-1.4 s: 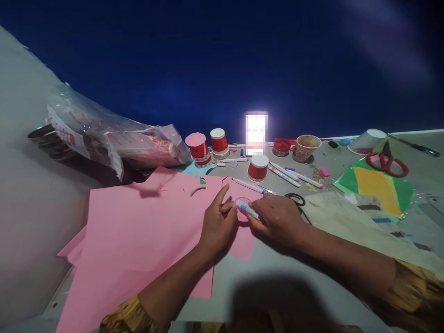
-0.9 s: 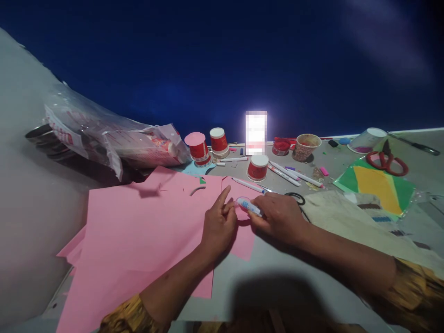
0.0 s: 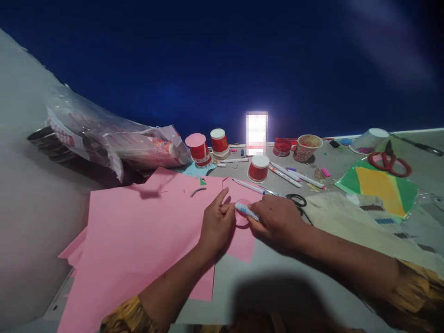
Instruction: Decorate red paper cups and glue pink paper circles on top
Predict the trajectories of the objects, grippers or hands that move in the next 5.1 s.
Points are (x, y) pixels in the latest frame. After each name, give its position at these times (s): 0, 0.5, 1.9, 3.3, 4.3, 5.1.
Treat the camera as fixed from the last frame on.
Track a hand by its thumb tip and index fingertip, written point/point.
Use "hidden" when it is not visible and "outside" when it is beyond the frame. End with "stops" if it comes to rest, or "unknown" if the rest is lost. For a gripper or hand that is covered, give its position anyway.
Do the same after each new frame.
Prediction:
white and blue glue tube: (247, 212) (247, 212) (244, 215) (250, 209) (260, 192) (274, 200)
pink paper circle: (241, 216) (242, 216) (241, 220) (243, 212) (237, 209) (238, 197)
left hand: (235, 206)/(227, 188) (235, 208)/(227, 186) (234, 208)/(224, 185) (235, 204)/(218, 183) (229, 198)/(218, 185) (247, 197)/(248, 193)
right hand: (247, 212)/(254, 215) (247, 213)/(255, 217) (245, 216)/(253, 220) (249, 211)/(258, 214) (262, 191)/(263, 195) (265, 197)/(258, 181)

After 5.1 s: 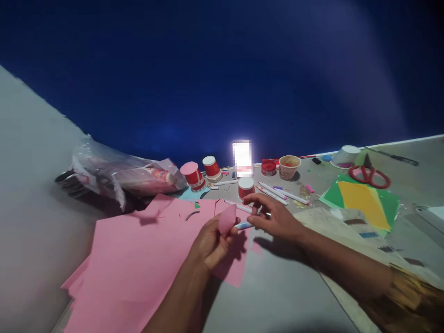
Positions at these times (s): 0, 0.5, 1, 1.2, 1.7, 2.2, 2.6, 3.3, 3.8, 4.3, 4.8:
white and blue glue tube: (243, 225) (243, 225) (243, 225) (243, 225) (243, 225) (243, 225) (243, 225) (257, 196) (243, 204) (246, 199) (248, 198)
pink paper circle: (228, 219) (235, 215) (247, 213) (246, 199) (246, 178) (261, 186) (255, 253) stops
red paper cup: (246, 188) (246, 188) (246, 188) (246, 188) (246, 188) (246, 188) (246, 188) (219, 190) (235, 219) (245, 227) (249, 230)
left hand: (233, 220)/(234, 215) (245, 219)/(246, 207) (250, 219)/(257, 219) (234, 201)/(244, 210) (241, 175)/(241, 187) (215, 217)/(214, 225) (243, 200)/(236, 179) (227, 195)/(223, 184) (242, 233)/(244, 221) (248, 241)/(255, 216) (253, 249)/(258, 222)
right hand: (248, 219)/(242, 204) (253, 207)/(243, 193) (254, 204)/(260, 211) (253, 189)/(260, 198) (249, 172)/(259, 177) (266, 188)/(272, 192) (272, 235)/(273, 240) (258, 204)/(256, 203) (258, 211)/(254, 205) (255, 201)/(257, 202) (258, 198)/(258, 199)

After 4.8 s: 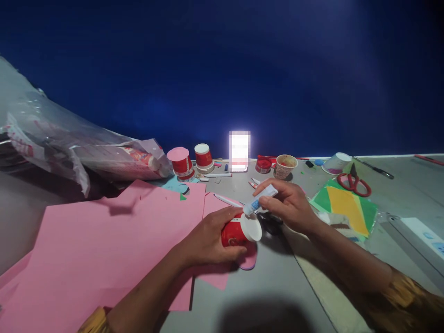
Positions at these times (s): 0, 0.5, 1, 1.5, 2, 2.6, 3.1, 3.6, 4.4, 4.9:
white and blue glue tube: (262, 199) (262, 192) (263, 193) (268, 197) (268, 209) (268, 204) (266, 205) (268, 196) (268, 205) (268, 214)
red paper cup: (241, 230) (238, 226) (233, 224) (231, 221) (233, 224) (244, 234) (248, 241) (236, 222) (247, 235) (245, 238)
left hand: (244, 251)/(252, 221) (243, 250)/(249, 215) (243, 247)/(243, 219) (243, 234)/(238, 217) (243, 237)/(241, 220) (247, 254)/(254, 227) (256, 262)/(256, 232) (245, 236)/(244, 218) (249, 251)/(252, 228) (251, 260)/(256, 236)
right hand: (258, 197)/(257, 198) (259, 196)/(255, 190) (266, 192)/(257, 190) (266, 198)/(261, 197) (263, 212)/(260, 210) (260, 204)/(261, 207) (259, 200)/(265, 207) (265, 193)/(267, 201) (262, 204)/(262, 209) (263, 214)/(262, 216)

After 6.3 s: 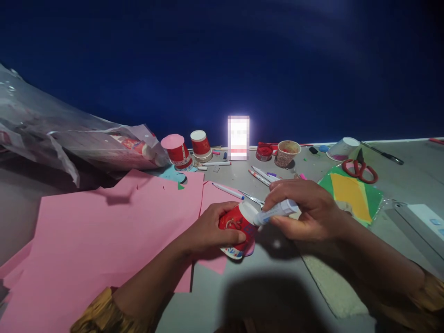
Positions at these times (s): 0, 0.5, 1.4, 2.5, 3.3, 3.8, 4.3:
white and blue glue tube: (277, 212) (280, 203) (272, 188) (245, 213) (267, 279) stops
pink paper circle: (250, 248) (250, 248) (250, 248) (250, 248) (238, 205) (235, 201) (231, 204)
red paper cup: (238, 228) (234, 229) (238, 221) (201, 190) (228, 216) (226, 213) (226, 218)
left hand: (248, 241)/(249, 225) (238, 241)/(249, 224) (248, 238)/(249, 217) (207, 189)/(205, 180) (238, 230)/(237, 198) (239, 223)/(226, 182) (239, 222)/(225, 182)
right hand: (273, 213)/(266, 215) (274, 205)/(270, 206) (265, 185)/(268, 190) (254, 215)/(240, 214) (248, 196)/(248, 194) (244, 198)/(243, 193) (238, 198)/(239, 192)

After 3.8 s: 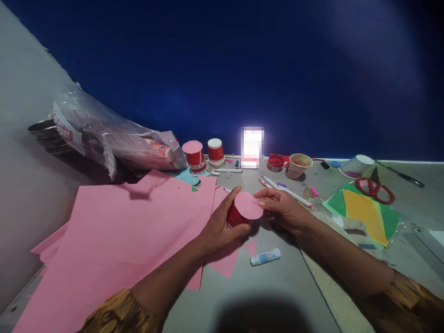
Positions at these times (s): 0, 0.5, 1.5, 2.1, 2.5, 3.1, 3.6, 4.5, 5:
pink paper circle: (248, 205) (244, 208) (239, 210) stops
left hand: (249, 228)/(239, 187) (249, 227)/(237, 188) (245, 215)/(246, 197) (239, 209)/(238, 192) (233, 211)/(231, 196) (235, 211)/(232, 196) (233, 211)/(235, 200) (237, 215)/(239, 198) (236, 215)/(238, 203)
right hand: (256, 204)/(255, 199) (251, 203)/(251, 198) (250, 209)/(245, 201) (249, 212)/(243, 203) (248, 211)/(243, 203) (247, 211)/(243, 203) (245, 214)/(246, 203) stops

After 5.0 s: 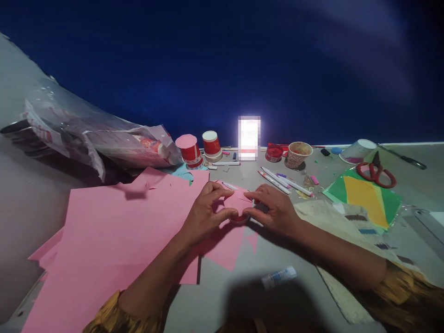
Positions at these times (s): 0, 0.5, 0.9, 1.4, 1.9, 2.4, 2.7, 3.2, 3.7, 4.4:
left hand: (236, 210)/(237, 197) (234, 208)/(236, 196) (233, 206)/(234, 199) (234, 208)/(235, 191) (234, 210)/(238, 198) (238, 213)/(242, 192) (240, 213)/(243, 195) (223, 194)/(222, 200) (234, 200)/(221, 211) (236, 209)/(220, 214)
right hand: (243, 209)/(243, 199) (253, 195)/(250, 190) (246, 204)/(245, 197) (245, 206)/(242, 191) (241, 211)/(238, 195) (242, 209)/(237, 192) (241, 208)/(236, 194) (254, 197)/(249, 189) (242, 213)/(241, 195) (241, 213)/(243, 196)

